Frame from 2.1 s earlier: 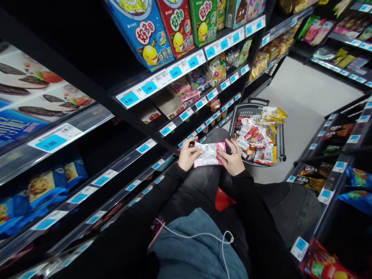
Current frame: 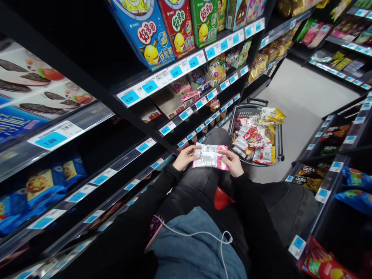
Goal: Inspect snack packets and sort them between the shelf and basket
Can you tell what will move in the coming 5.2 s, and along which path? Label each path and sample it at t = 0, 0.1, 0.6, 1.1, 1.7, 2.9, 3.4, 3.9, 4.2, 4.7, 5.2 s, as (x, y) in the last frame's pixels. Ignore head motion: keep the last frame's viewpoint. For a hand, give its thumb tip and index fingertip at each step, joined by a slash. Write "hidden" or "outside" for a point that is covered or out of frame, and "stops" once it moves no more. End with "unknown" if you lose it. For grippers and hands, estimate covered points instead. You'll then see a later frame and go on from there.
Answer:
pink and white snack packet: (210, 157) (210, 157) (211, 157) (211, 157) (211, 157) hidden (260, 144) stops
pink and white snack packet: hidden hidden hidden hidden hidden hidden (216, 141) (211, 153) (205, 158) (206, 148) (207, 159)

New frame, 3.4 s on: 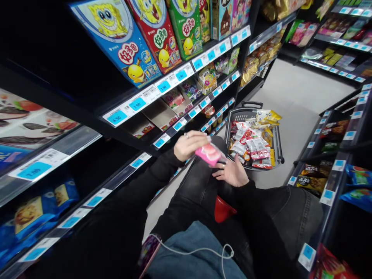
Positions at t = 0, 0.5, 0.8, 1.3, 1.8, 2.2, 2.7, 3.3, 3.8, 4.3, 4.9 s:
pink and white snack packet: (210, 153) (206, 165) (201, 171) (202, 161) (204, 171) (205, 171) (205, 171) (201, 171) (198, 170) (204, 176) (204, 178)
left hand: (205, 147)/(209, 141) (203, 170)/(204, 158) (196, 172)/(194, 168) (197, 167)/(186, 155) (202, 171)/(207, 157) (201, 180)/(199, 165) (197, 181)/(195, 163) (191, 171)/(193, 168) (192, 171)/(192, 169) (194, 172)/(193, 175) (200, 174)/(197, 177)
right hand: (236, 154)/(217, 157) (217, 170)/(219, 160) (210, 178)/(215, 170) (211, 171)/(213, 169) (214, 175)/(213, 167) (216, 173)/(213, 163) (212, 175)/(212, 162) (208, 173)/(207, 167) (207, 174)/(202, 168) (213, 173)/(212, 173) (209, 175)/(212, 176)

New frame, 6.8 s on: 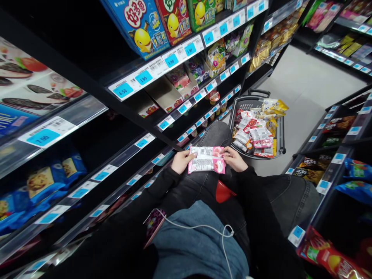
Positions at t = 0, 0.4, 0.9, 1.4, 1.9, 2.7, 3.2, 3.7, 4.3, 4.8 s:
pink and white snack packet: (207, 160) (207, 159) (205, 158) (206, 156) (207, 156) (206, 154) (206, 156) (206, 154) stops
left hand: (197, 154)/(196, 157) (198, 154)/(193, 159) (195, 153)/(192, 157) (199, 159)/(198, 153) (198, 157)/(198, 156) (197, 149)/(189, 140) (203, 159)/(198, 148) (199, 151)/(197, 145) (196, 154)/(197, 155) (195, 154)/(198, 149)
right hand: (222, 158)/(223, 154) (216, 153)/(220, 150) (214, 155)/(217, 152) (214, 159)/(212, 155) (215, 160)/(213, 158) (216, 155)/(225, 139) (215, 156)/(215, 149) (216, 161)/(215, 155) (221, 154)/(220, 153) (223, 151)/(222, 144)

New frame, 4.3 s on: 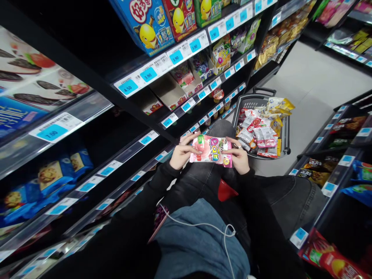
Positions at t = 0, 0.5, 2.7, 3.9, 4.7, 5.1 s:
pink and white snack packet: (211, 150) (211, 151) (264, 137) (268, 137) stops
pink and white snack packet: hidden hidden (190, 72) (220, 136) (220, 132) (220, 148)
left hand: (199, 152)/(200, 153) (198, 152)/(201, 148) (183, 68)/(185, 68) (219, 140)/(215, 129) (222, 144)/(215, 133) (214, 148)/(214, 132)
right hand: (224, 153)/(223, 152) (226, 150)/(225, 143) (262, 147)/(262, 145) (227, 151)/(232, 141) (221, 153)/(224, 140) (239, 147)/(247, 132)

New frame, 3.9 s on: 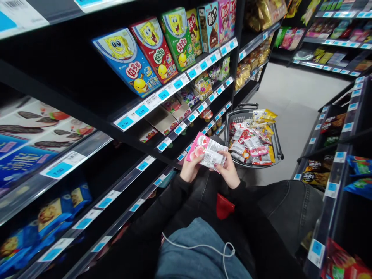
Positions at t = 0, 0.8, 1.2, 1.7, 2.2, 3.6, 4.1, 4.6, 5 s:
pink and white snack packet: (207, 151) (208, 148) (209, 162) (214, 154) (214, 161) (204, 166) (206, 165) (207, 167) (207, 169)
left hand: (205, 155)/(203, 146) (210, 159)/(204, 149) (203, 163)/(203, 149) (208, 161)/(202, 144) (207, 162)/(207, 153) (195, 166)/(197, 163) (198, 160)/(195, 163) (205, 165)/(204, 165) (205, 163)/(202, 165)
right hand: (215, 164)/(219, 154) (211, 167)/(213, 154) (226, 159)/(233, 144) (224, 161)/(227, 148) (221, 166)/(220, 157) (214, 165)/(212, 165) (216, 163)/(217, 167) stops

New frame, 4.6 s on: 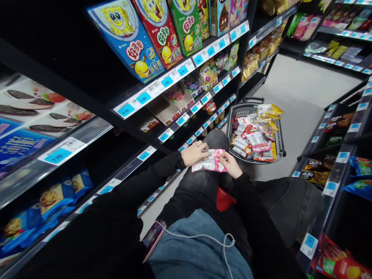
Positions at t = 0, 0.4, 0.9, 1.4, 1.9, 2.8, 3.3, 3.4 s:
pink and white snack packet: (209, 160) (209, 163) (209, 163) (211, 164) (207, 162) (209, 160) (219, 158) (222, 158)
left hand: (207, 158)/(205, 159) (207, 157)/(204, 159) (195, 157)/(195, 158) (200, 160)/(194, 162) (196, 157)/(193, 152) (198, 160)/(199, 160) (202, 157)/(198, 149) (204, 155)/(201, 149)
right hand: (218, 158)/(219, 161) (216, 159)/(219, 163) (218, 161)/(222, 159) (221, 160)/(223, 155) (222, 157)/(222, 155) (218, 164)/(216, 162) (228, 156)/(225, 153) (233, 154)/(229, 153)

